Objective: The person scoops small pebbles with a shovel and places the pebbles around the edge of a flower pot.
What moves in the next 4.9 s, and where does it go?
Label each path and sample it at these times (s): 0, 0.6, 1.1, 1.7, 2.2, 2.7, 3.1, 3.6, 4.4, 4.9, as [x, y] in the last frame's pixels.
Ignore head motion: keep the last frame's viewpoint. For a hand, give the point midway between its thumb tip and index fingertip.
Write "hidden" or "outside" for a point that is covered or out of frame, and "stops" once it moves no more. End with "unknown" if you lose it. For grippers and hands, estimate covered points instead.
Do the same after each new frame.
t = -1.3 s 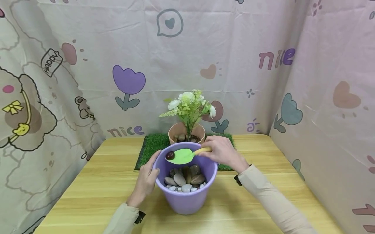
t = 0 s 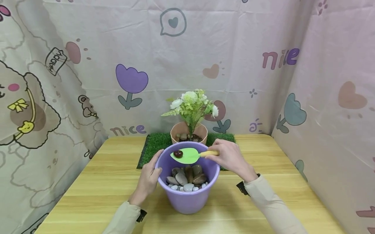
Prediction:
green shovel with orange handle: [196, 155] [200, 150] [198, 140] [194, 133] [193, 132] [191, 136] [191, 136] [193, 143] [195, 154] [194, 172]
dark red pebble: [178, 153] [184, 148] [188, 138] [186, 131] hidden hidden hidden hidden hidden hidden
right hand: [202, 156] [207, 153] [205, 145] [200, 137] [198, 136] [197, 141] [199, 141] [200, 148] [203, 157] [203, 169]

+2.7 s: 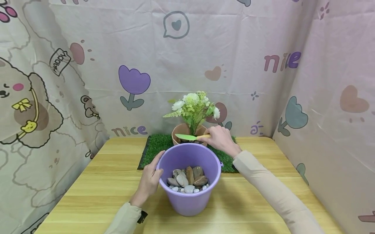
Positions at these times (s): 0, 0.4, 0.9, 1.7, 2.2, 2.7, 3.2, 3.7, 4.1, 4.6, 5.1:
green shovel with orange handle: [193, 138] [192, 138] [195, 145] [197, 155] [195, 174] [197, 178] [197, 169] [197, 167] [195, 163] [195, 161] [197, 159]
flat light gray pebble: [182, 180] [182, 180] [182, 180] [182, 180] [182, 180] [183, 174] [185, 167] [184, 167] [181, 161] [180, 157] [184, 156]
right hand: [199, 142] [200, 143] [202, 149] [204, 159] [205, 171] [206, 175] [204, 169] [204, 168] [201, 165] [201, 163] [201, 160]

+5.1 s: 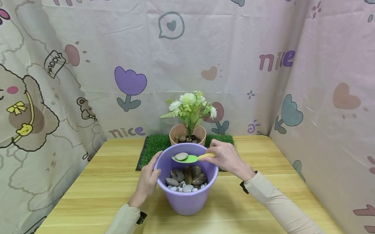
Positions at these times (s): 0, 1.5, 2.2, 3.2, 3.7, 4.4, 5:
green shovel with orange handle: [194, 159] [197, 153] [202, 143] [204, 137] [200, 142] [200, 152] [195, 164]
flat light gray pebble: [181, 156] [184, 150] [190, 138] [196, 138] stops
right hand: [198, 159] [205, 156] [210, 145] [211, 140] [208, 146] [209, 155] [201, 165]

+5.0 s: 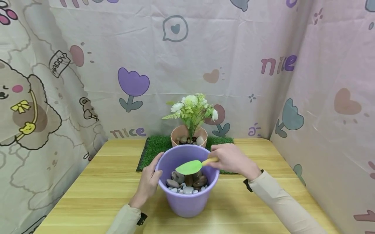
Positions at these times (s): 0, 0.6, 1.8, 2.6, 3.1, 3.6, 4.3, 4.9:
green shovel with orange handle: [197, 166] [196, 176] [189, 178] [188, 170] [190, 163] [190, 163] [190, 159] [195, 157]
smooth gray-brown oval pebble: [172, 183] [172, 183] [173, 178] [172, 172] [172, 163] [172, 163] [173, 157] [181, 159]
right hand: [203, 167] [202, 175] [195, 176] [194, 168] [196, 163] [195, 162] [198, 159] [202, 158]

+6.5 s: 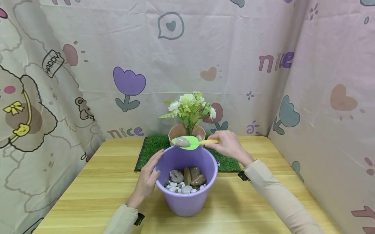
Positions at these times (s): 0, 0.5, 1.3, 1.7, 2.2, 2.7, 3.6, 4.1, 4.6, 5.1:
green shovel with orange handle: [196, 142] [195, 138] [192, 140] [192, 140] [193, 134] [189, 143] [194, 163] [191, 163] stops
right hand: [202, 144] [201, 139] [197, 140] [197, 139] [200, 136] [200, 147] [200, 164] [195, 163] stops

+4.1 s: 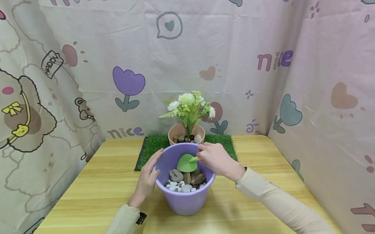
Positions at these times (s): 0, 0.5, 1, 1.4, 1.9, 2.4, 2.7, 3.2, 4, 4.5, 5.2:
green shovel with orange handle: [191, 162] [190, 161] [189, 163] [189, 161] [189, 167] [191, 170] [188, 171] [186, 170] [186, 162] stops
mottled gray pebble: [176, 175] [176, 175] [176, 175] [176, 175] [173, 181] [173, 181] [172, 179] [173, 176] [170, 162] [167, 164] [166, 160]
right hand: [195, 161] [192, 160] [194, 162] [190, 159] [191, 165] [191, 166] [189, 166] [187, 167] [192, 158] [192, 159] [194, 157]

